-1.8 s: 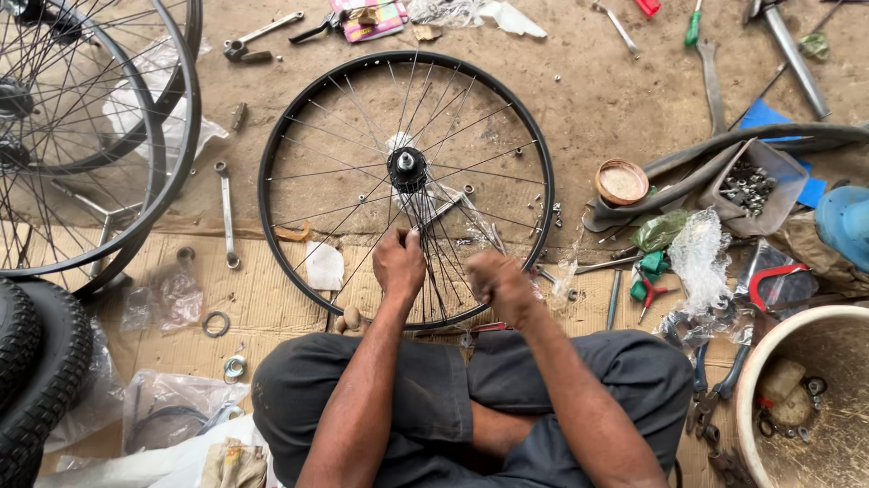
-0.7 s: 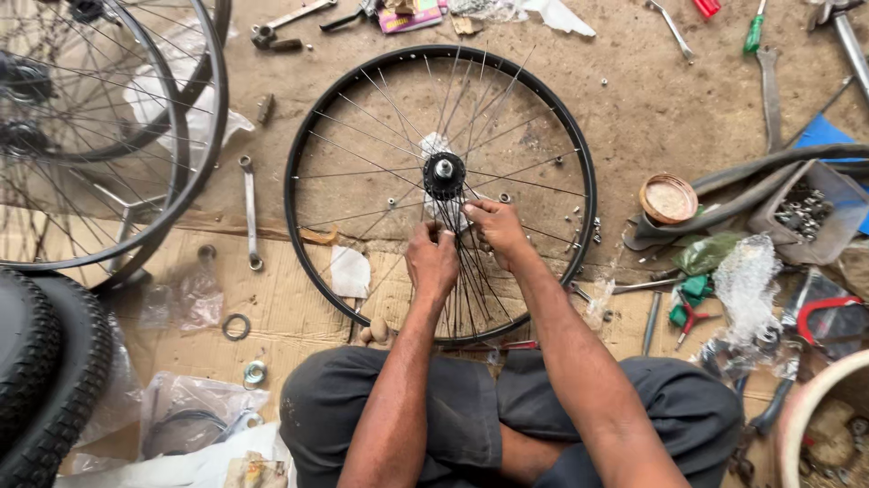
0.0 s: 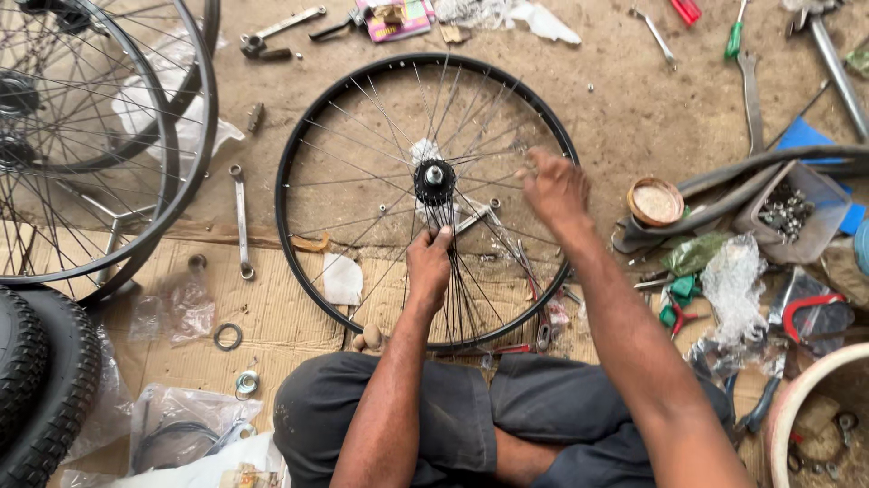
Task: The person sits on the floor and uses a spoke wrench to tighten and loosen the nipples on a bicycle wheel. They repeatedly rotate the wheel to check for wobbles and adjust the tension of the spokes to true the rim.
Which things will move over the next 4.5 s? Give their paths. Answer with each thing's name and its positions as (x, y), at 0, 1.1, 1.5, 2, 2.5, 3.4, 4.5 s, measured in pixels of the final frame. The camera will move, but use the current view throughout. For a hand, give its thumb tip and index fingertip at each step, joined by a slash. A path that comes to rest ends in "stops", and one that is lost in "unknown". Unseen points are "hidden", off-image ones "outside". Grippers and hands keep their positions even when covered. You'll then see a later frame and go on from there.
black spoked bicycle wheel without tire: (430, 195) (431, 195) (436, 193) (435, 190) (440, 193) (442, 191) (453, 216)
left hand: (447, 228)/(453, 235) (428, 236)/(418, 230) (427, 234)/(409, 228) (425, 244)/(419, 239) (454, 244)/(439, 240) (457, 236)/(433, 229) (464, 327)/(449, 337)
right hand: (521, 174)/(524, 161) (521, 201)/(526, 195) (462, 216)/(463, 217) (499, 284)/(504, 289) (484, 282)/(491, 290) (499, 267)/(489, 285) (512, 316)/(511, 309)

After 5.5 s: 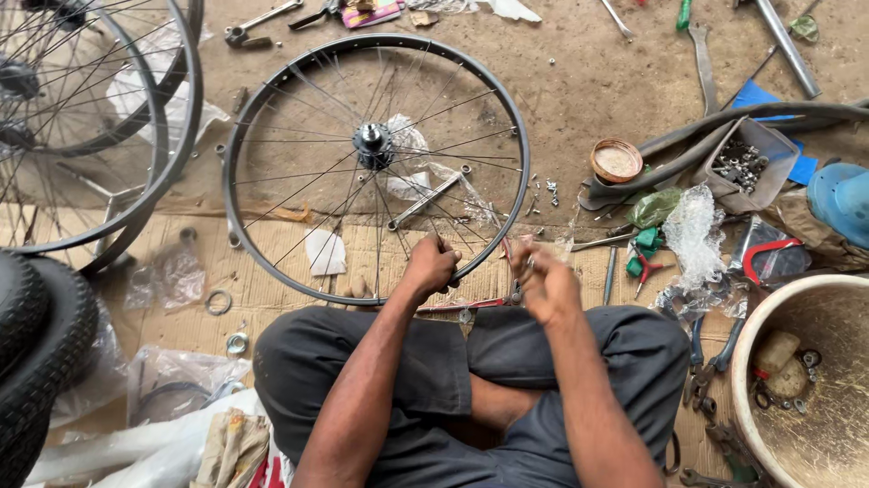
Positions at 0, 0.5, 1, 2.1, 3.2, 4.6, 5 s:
left hand: (459, 251)/(450, 253) (458, 241)/(449, 244) (458, 237)/(451, 243) (466, 244)/(451, 242) (475, 247)/(467, 247) (465, 255)/(459, 258) (438, 271)/(419, 280)
right hand: (537, 248)/(532, 242) (485, 274)/(483, 270) (470, 270)/(474, 265) (466, 269)/(472, 266) (473, 265)/(479, 259) (469, 269)/(471, 265) (528, 253)/(522, 247)

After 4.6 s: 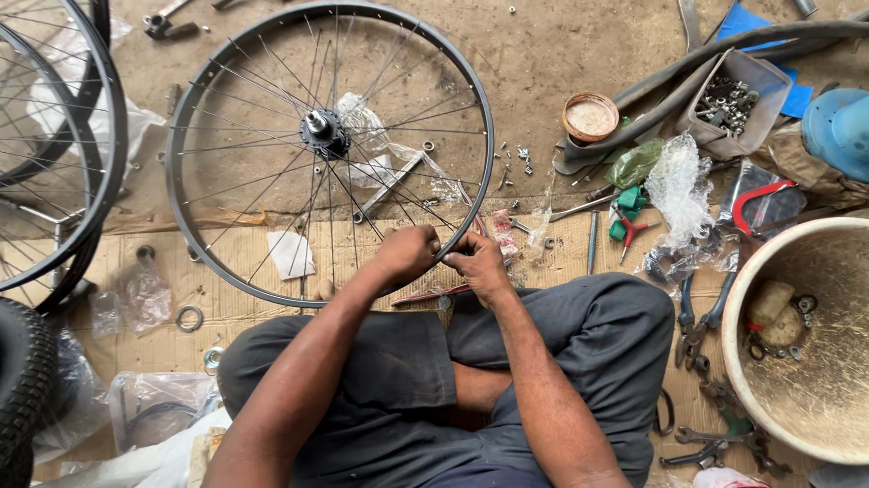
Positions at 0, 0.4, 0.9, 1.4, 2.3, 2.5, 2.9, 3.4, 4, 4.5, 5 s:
left hand: (440, 242)/(435, 246) (413, 262)/(395, 274) (404, 274)/(381, 287) (404, 267)/(383, 273) (432, 245)/(431, 253) (432, 244)/(430, 253) (431, 241)/(430, 251) (433, 245)/(435, 247) (433, 246)/(430, 253) (432, 242)/(418, 254) (432, 246)/(428, 249)
right hand: (445, 257)/(446, 252) (504, 233)/(498, 227) (501, 233)/(500, 229) (460, 254)/(464, 250) (438, 262)/(441, 257) stops

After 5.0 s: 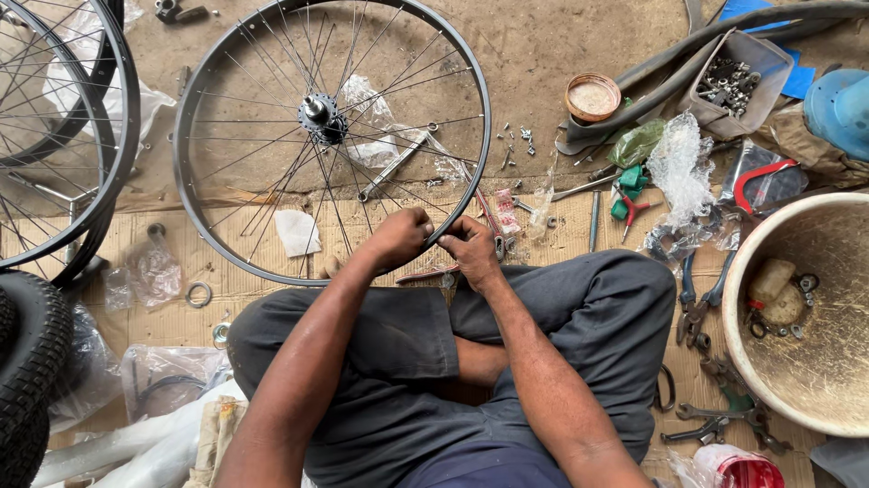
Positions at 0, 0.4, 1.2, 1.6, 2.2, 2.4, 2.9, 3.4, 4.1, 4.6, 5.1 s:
black spoked bicycle wheel without tire: (331, 137) (334, 136) (360, 141) (372, 133) (364, 132) (358, 128) (349, 139) (350, 149) (371, 138) stops
left hand: (434, 224)/(429, 229) (436, 220)/(422, 235) (427, 270)/(423, 268) (409, 259)/(395, 266) (406, 269)/(394, 265) (411, 201)/(390, 196) (384, 172)/(392, 168) (412, 187)/(409, 177) (453, 240)/(444, 238) (458, 220)/(451, 222) (461, 223)/(452, 226)
right hand: (440, 238)/(443, 237) (440, 237)/(441, 236) (443, 284)/(444, 287) (417, 282)/(424, 295) (447, 189)/(439, 194) (418, 136)/(409, 140) (390, 100)/(390, 101) (456, 262)/(453, 265) (475, 253)/(471, 247) (473, 256)/(471, 248) (462, 251)/(472, 248)

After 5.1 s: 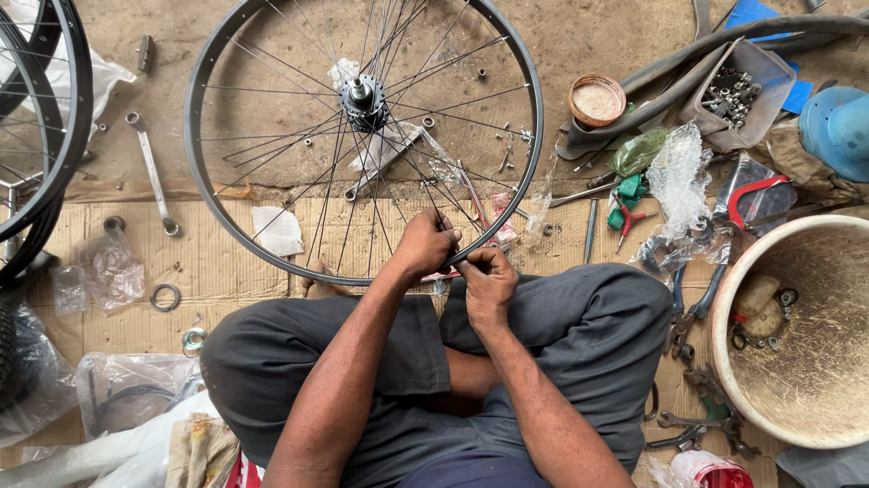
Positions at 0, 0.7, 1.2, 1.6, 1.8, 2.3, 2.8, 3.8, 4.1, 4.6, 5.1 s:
left hand: (459, 229)/(449, 232) (462, 237)/(445, 242) (455, 237)/(447, 239) (455, 237)/(440, 242) (453, 239)/(442, 242) (452, 240)/(438, 246) (447, 242)/(429, 244) (461, 231)/(457, 228) (457, 232)/(447, 233) (454, 216)/(447, 229) (455, 219)/(453, 231)
right hand: (458, 259)/(468, 256) (457, 256)/(464, 253) (458, 253)/(462, 250) (456, 254)/(458, 250) (455, 256)/(458, 252) (450, 258)/(454, 258) (448, 257)/(450, 255) (510, 235)/(504, 223) (492, 235)/(488, 230) (466, 249)/(466, 240) (463, 240)/(467, 236)

